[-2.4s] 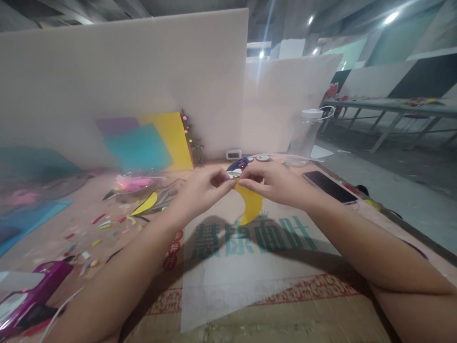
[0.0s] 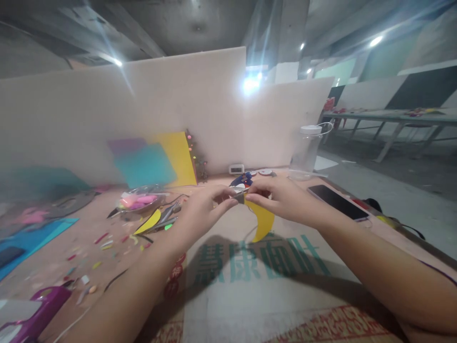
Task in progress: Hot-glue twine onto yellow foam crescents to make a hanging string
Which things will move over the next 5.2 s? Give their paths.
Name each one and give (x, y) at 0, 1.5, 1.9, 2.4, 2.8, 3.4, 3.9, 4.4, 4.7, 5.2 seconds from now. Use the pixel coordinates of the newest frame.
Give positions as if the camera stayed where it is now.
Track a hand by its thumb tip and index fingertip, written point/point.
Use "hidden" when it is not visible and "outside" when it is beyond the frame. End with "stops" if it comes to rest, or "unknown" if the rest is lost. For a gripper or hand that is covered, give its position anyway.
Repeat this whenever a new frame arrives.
yellow foam crescent with gray tip: (265, 219) (267, 227) (266, 225) (261, 215) (261, 216) (262, 228) (260, 217) (264, 237) (260, 230) (259, 226)
length of brown twine: (251, 231) (253, 233) (251, 231) (248, 191) (249, 191) (244, 225) (246, 231) (251, 206) (251, 203) (248, 201)
left hand: (235, 199)/(236, 196) (239, 206)/(238, 210) (239, 208)/(237, 212) (235, 203)/(231, 207) (233, 202)/(229, 206) (242, 214)/(239, 217) (238, 207)/(235, 209) (241, 210)/(241, 213) (238, 207)/(237, 209) (236, 205)/(234, 205)
right hand: (248, 195)/(253, 202) (243, 204)/(247, 208) (245, 197)/(246, 201) (257, 180)/(258, 188) (261, 187)/(252, 187) (253, 189)/(257, 192) (252, 190)/(254, 193) (254, 207)/(235, 198) (254, 206)/(236, 197) (253, 203)/(250, 203)

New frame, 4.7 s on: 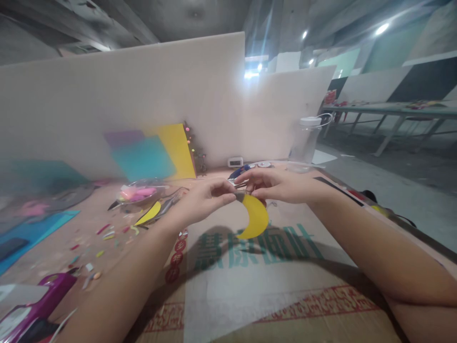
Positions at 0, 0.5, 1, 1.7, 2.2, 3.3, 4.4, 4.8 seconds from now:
yellow foam crescent with gray tip: (258, 218) (257, 214) (251, 211) (257, 214) (254, 209) (255, 213) (243, 199) (245, 200)
length of brown twine: (248, 192) (246, 190) (264, 208) (243, 192) (245, 188) (245, 188) hidden hidden
left hand: (236, 196)/(236, 198) (234, 194)/(232, 195) (233, 190)/(229, 188) (236, 194)/(233, 195) (233, 187)/(228, 190) (235, 188)/(229, 191) (226, 193)/(226, 207) (231, 208)/(224, 221)
right hand: (251, 195)/(234, 186) (250, 192)/(248, 193) (247, 193)/(256, 196) (245, 187)/(244, 195) (247, 176)/(247, 178) (246, 181)/(251, 185) (247, 204)/(248, 207) (246, 215)/(247, 217)

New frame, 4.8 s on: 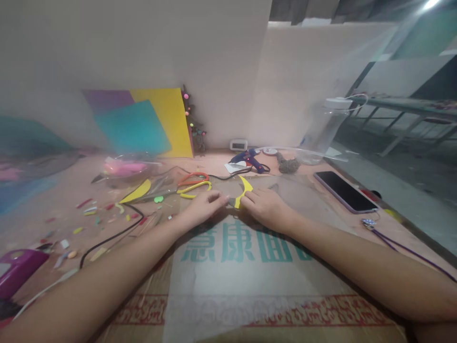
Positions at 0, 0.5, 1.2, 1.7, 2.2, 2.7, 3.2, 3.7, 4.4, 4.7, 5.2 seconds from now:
yellow foam crescent with gray tip: (246, 190) (244, 193) (244, 200) (242, 201) (241, 200) (241, 200) (247, 202) (244, 204) (251, 187) (251, 183) (246, 185)
blue hot glue gun: (246, 156) (246, 156) (246, 156) (246, 156) (250, 153) (266, 182) (265, 194) (262, 198) (264, 204) stops
length of brown twine: hidden (234, 213) (238, 216) (235, 216) (235, 216) (236, 216) (243, 220) (244, 222) (240, 213) stops
left hand: (229, 198)/(220, 210) (224, 196)/(218, 206) (224, 200)/(221, 209) (223, 201)/(221, 211) (224, 200)/(221, 210) (224, 200)/(219, 210) (230, 210)/(227, 217) (236, 219)/(232, 215) (229, 201)/(227, 205) (227, 203)/(228, 201) (224, 196)/(224, 201)
right hand: (244, 206)/(246, 208) (255, 187)/(261, 193) (262, 177)/(265, 180) (257, 166)/(258, 156) (251, 163)/(255, 164) (261, 190)/(259, 192) (256, 200)/(255, 202) (252, 204)/(252, 205) (257, 213)/(254, 206) stops

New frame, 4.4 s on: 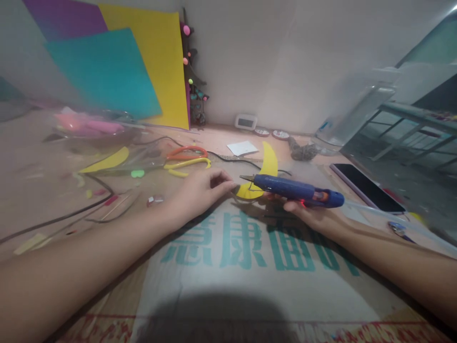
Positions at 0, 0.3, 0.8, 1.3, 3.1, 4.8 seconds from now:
yellow foam crescent with gray tip: (268, 169) (269, 162) (261, 164) (246, 169) (249, 168) (251, 167)
blue hot glue gun: (296, 191) (292, 187) (290, 190) stops
left hand: (236, 184)/(231, 189) (232, 186)/(234, 184) (230, 177)/(228, 183) (227, 177)/(231, 177) stops
right hand: (277, 203)/(269, 193) (277, 197)/(269, 196) (274, 201)/(270, 197) (274, 195)/(273, 195) (271, 200)/(279, 201) (269, 195)/(275, 196)

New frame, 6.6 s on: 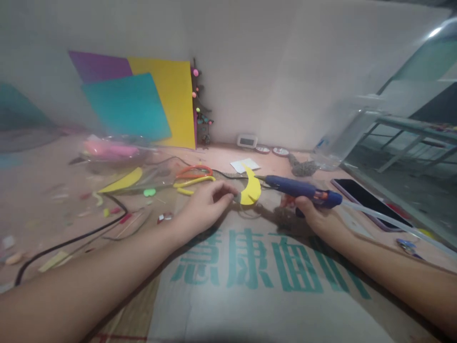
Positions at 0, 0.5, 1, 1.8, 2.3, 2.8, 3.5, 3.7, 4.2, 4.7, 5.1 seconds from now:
yellow foam crescent with gray tip: (253, 189) (260, 195) (268, 194) (267, 193) (253, 165) (244, 159) (253, 175) (251, 175) (251, 175) (236, 156) (238, 158)
blue hot glue gun: (303, 191) (294, 148) (253, 147) (243, 147) (248, 153) stops
length of brown twine: (250, 212) (255, 219) (258, 218) (256, 218) (246, 198) (244, 194) (243, 205) (243, 203) (243, 203) (244, 196) (242, 197)
left hand: (231, 195)/(236, 195) (241, 204)/(248, 200) (239, 204)/(247, 202) (238, 202)/(245, 200) (235, 186)/(232, 183) (233, 183)/(226, 186) (236, 196)/(238, 191) (237, 196)/(238, 199) (238, 197)/(237, 200) (235, 188)/(231, 188) (235, 189)/(232, 189)
right hand: (290, 194)/(286, 203) (288, 159)/(285, 173) (256, 156)/(258, 159) (244, 155)/(249, 158) (272, 153)/(262, 157) (242, 204)/(240, 199) (246, 215)/(247, 216) (251, 208)/(252, 209) (250, 210)/(246, 206) (244, 201)/(239, 190) (248, 210)/(250, 212)

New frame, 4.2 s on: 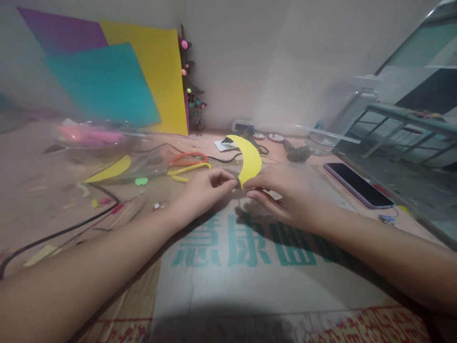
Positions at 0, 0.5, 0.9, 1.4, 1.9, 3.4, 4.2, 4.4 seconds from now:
yellow foam crescent with gray tip: (251, 159) (234, 141) (237, 143) (265, 165) (262, 176) (278, 202) (254, 216) (254, 208)
left hand: (236, 182)/(236, 186) (233, 173)/(229, 174) (234, 175)/(230, 175) (238, 189)/(239, 190) (240, 192)/(241, 195) (241, 188)/(242, 191) (236, 185)/(240, 180) (234, 182)/(236, 176)
right hand: (250, 193)/(246, 191) (243, 187)/(237, 177) (247, 195)/(248, 198) (257, 189)/(256, 191) (258, 182)/(257, 185) (255, 175)/(243, 170) (250, 183)/(244, 177) (250, 179)/(247, 185)

